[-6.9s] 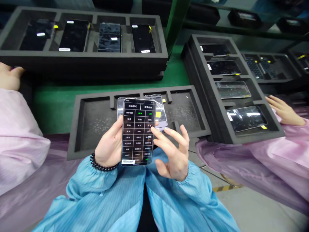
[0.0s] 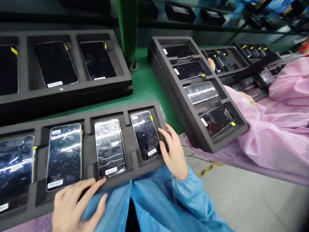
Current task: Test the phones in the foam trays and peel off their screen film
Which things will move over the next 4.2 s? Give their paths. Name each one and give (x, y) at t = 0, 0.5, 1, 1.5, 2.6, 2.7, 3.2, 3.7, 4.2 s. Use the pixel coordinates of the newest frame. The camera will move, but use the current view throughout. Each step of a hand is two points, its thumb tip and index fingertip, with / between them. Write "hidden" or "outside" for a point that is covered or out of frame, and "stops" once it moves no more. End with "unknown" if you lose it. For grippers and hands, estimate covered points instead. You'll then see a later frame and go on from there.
black four-slot foam tray: (87, 157) (83, 155) (84, 153) (73, 152) stops
smartphone with yellow tab: (146, 135) (142, 139) (140, 138) stops
smartphone with two white labels: (111, 148) (108, 147) (102, 149) stops
clear screen film with yellow tab: (146, 135) (142, 139) (140, 138) stops
clear screen film with white labels: (111, 148) (108, 147) (102, 149) stops
left hand: (101, 194)/(105, 179) (125, 169)/(133, 155) (117, 150)/(119, 139) (112, 151)/(122, 135) (90, 168)/(97, 143) (106, 166)/(112, 144) (112, 147)/(113, 143) (88, 189)/(97, 163) (83, 161)/(85, 135)
right hand: (163, 142)/(158, 130) (162, 143)/(153, 138) (163, 139)/(151, 130) (158, 139)/(153, 124) (151, 141)/(144, 127) (148, 141)/(141, 128) (151, 138)/(145, 126) (150, 135)/(146, 120) (149, 134)/(144, 119)

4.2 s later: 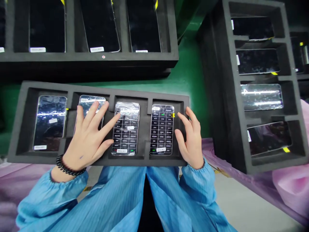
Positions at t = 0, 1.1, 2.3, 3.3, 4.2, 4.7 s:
smartphone with yellow tab: (162, 130) (162, 130) (162, 130) (162, 130) (176, 131) (170, 140)
clear screen film with yellow tab: (162, 130) (162, 130) (162, 130) (162, 130) (176, 131) (170, 140)
left hand: (113, 136)/(119, 114) (130, 131)/(134, 110) (110, 179)/(113, 154) (106, 176)/(109, 151) (180, 132)/(175, 121) (156, 136)/(179, 137)
right hand: (177, 130)/(178, 113) (174, 126)/(173, 112) (158, 167)/(153, 151) (164, 163)/(162, 145) (202, 138)/(207, 122) (213, 127)/(210, 144)

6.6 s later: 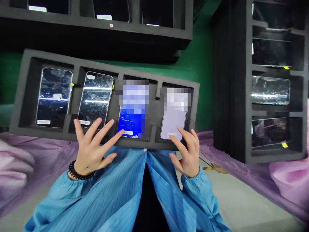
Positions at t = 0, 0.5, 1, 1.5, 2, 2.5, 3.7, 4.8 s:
smartphone with yellow tab: (174, 115) (174, 115) (179, 123) (167, 124) hidden hidden (186, 123) (190, 115)
smartphone with two white labels: (132, 110) (132, 110) (132, 110) (132, 110) (132, 110) (132, 110) (132, 110) (136, 148)
clear screen film with yellow tab: (174, 115) (174, 115) (179, 123) (167, 124) (144, 165) (174, 145) (186, 123) (190, 115)
clear screen film with white labels: (132, 110) (132, 110) (132, 110) (132, 110) (132, 110) (132, 110) (132, 110) (136, 148)
left hand: (114, 145)/(120, 134) (163, 127)/(162, 103) (179, 112)/(181, 105) (152, 108)/(185, 120) unknown
right hand: (170, 152)/(170, 135) (202, 118)/(209, 99) (204, 119)/(212, 105) (220, 110)/(213, 110) (178, 199)/(175, 174) (184, 127)/(179, 132) (243, 135)/(240, 134) (172, 123)/(169, 117)

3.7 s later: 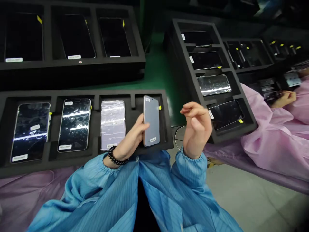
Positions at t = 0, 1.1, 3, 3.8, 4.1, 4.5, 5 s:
smartphone with yellow tab: (152, 121) (142, 125) stops
smartphone with two white labels: (113, 125) (117, 155) (143, 150) (140, 146) (139, 142) (128, 135) (117, 122)
clear screen film with yellow tab: (152, 121) (142, 125) stops
clear screen film with white labels: (113, 125) (117, 155) (138, 156) (115, 136) (112, 136) (102, 130) (120, 121)
left hand: (147, 121)/(148, 108) (109, 115)/(142, 122) (135, 136)/(155, 150) (129, 125)/(160, 138) (124, 124)/(157, 134) (110, 120)/(137, 124) (107, 113)/(104, 101)
right hand: (191, 118)/(189, 118) (143, 124)/(140, 119) (131, 129)/(138, 137) (114, 90)/(117, 108) (115, 93)/(113, 107) (158, 98)/(141, 92) (167, 133)/(158, 129)

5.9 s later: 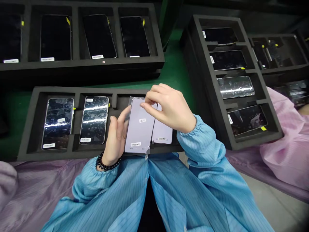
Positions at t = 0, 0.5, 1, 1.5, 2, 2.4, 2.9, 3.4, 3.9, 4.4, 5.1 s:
smartphone with two white labels: (140, 126) (138, 123) (137, 123) (138, 123) (139, 123) (138, 122) (138, 123) (134, 120) stops
clear screen film with white labels: (140, 124) (154, 165) (137, 125) (138, 125) (139, 116) (139, 150) (138, 126) (134, 120) stops
left hand: (113, 111)/(133, 105) (110, 109)/(131, 103) (110, 109)/(131, 103) (109, 110)/(132, 103) (111, 109)/(132, 103) (111, 109)/(131, 103) (110, 109)/(131, 104) (101, 149)/(111, 122) (124, 166)/(125, 140) (122, 164)/(126, 138) (122, 163)/(128, 138)
right hand: (141, 102)/(149, 108) (143, 127)/(151, 137) (139, 119)/(148, 123) (136, 113)/(146, 113) (142, 98)/(146, 100) (145, 127)/(156, 123) (137, 107)/(146, 104) (169, 133)/(162, 126) (161, 149)/(157, 138) stops

